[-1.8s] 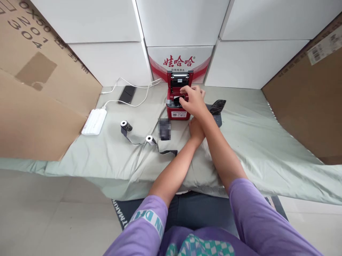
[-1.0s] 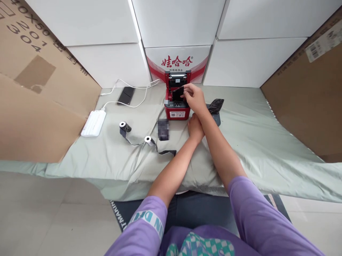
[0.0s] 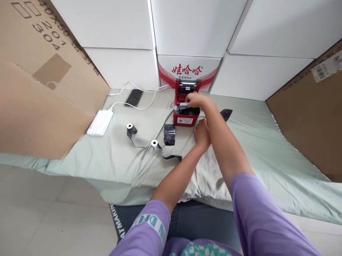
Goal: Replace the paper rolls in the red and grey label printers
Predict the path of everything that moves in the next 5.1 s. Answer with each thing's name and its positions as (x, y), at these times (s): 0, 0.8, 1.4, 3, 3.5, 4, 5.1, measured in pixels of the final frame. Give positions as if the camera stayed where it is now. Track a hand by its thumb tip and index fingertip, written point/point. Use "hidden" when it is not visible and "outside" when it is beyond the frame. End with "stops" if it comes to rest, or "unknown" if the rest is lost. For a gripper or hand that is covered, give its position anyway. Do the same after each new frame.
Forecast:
thin white paper roll with dark tail: (185, 105) (157, 110) (153, 130) stops
black-wrapped paper roll: (169, 134) (169, 134) (169, 134) (190, 86) (185, 92) (185, 99) (186, 100)
right hand: (189, 107)/(185, 105) (163, 108)/(154, 106) (159, 128)/(151, 129) (191, 96)/(193, 94) (186, 100)/(187, 100) (185, 100)/(186, 100) (194, 89)/(191, 82)

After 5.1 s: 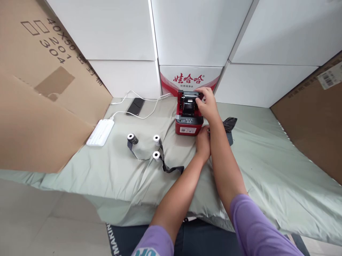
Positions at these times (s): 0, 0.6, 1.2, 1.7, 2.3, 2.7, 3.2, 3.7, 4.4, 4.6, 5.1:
small grey label printer: (229, 137) (229, 137) (229, 137) (229, 137) (229, 137) (229, 137) (229, 137) (229, 137) (223, 136) stops
right hand: (196, 98)/(193, 91) (200, 97)/(197, 87) (201, 98)/(197, 95) (192, 110)/(191, 98) (192, 109)/(193, 103) (192, 110)/(193, 102) (192, 108)/(195, 100) (241, 118)/(238, 115) (232, 121)/(228, 119) stops

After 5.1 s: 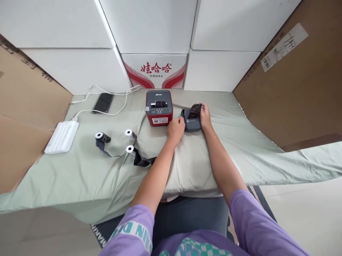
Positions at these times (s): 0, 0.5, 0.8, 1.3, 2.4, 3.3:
left hand: (181, 117)/(184, 124) (180, 116)/(183, 121) (180, 115)/(183, 120) (179, 115)/(185, 125) (178, 115)/(182, 118) (179, 122)/(180, 118)

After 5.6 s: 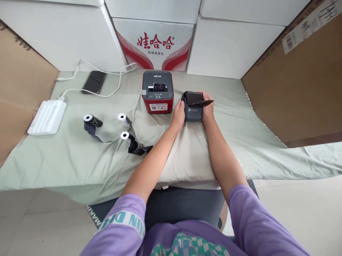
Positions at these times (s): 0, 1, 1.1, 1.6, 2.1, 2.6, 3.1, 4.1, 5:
thin white paper roll with dark tail: (124, 119) (124, 119) (124, 119) (124, 119) (124, 119) (124, 119) (124, 119) (124, 119) (124, 109)
paper roll with long black tail: hidden hidden hidden hidden (196, 101) (193, 100) (192, 102) (138, 118) (140, 119)
left hand: (183, 100)/(184, 96) (183, 112)/(185, 99) (183, 112)/(186, 100) (186, 106)/(190, 91) (187, 108)/(193, 104) (184, 108)/(188, 109) (186, 105)/(186, 100) stops
right hand: (205, 89)/(197, 94) (204, 91)/(198, 95) (204, 91)/(199, 95) (207, 92)/(202, 96) (202, 94)/(198, 94) (196, 102)/(193, 100) (193, 105)/(191, 101) (145, 115)/(134, 111) (131, 111)/(122, 106)

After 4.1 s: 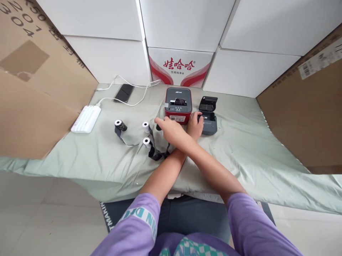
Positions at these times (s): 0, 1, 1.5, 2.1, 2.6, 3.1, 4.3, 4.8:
thin white paper roll with dark tail: (146, 127) (150, 119) (207, 102) (209, 113) (206, 117) (207, 116) hidden hidden
right hand: (166, 125)/(156, 120) (156, 121)/(148, 116) (208, 104)/(211, 99) (209, 116)/(212, 112) (208, 115)/(206, 114) (214, 100)/(212, 103) (209, 97)/(209, 108) (209, 97)/(208, 108)

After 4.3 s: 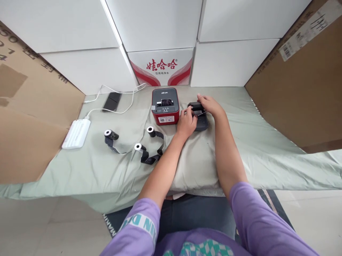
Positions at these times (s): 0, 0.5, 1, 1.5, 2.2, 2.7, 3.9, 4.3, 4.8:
small grey label printer: (199, 117) (199, 117) (199, 117) (198, 118) (198, 119) (198, 119) (209, 115) stops
left hand: (195, 116)/(194, 106) (198, 115)/(193, 107) (191, 117)/(193, 106) (190, 114)/(192, 110) (191, 114)/(190, 107) (189, 115)/(190, 108) (141, 118)/(141, 113) (156, 108)/(152, 108) (155, 108)/(152, 106)
right hand: (195, 93)/(198, 103) (196, 93)/(197, 104) (194, 101)/(196, 107) (197, 111)/(199, 108) (199, 115)/(197, 107) (203, 118)/(204, 111) (202, 119)/(225, 105) (202, 118)/(224, 106) (195, 123)/(204, 112)

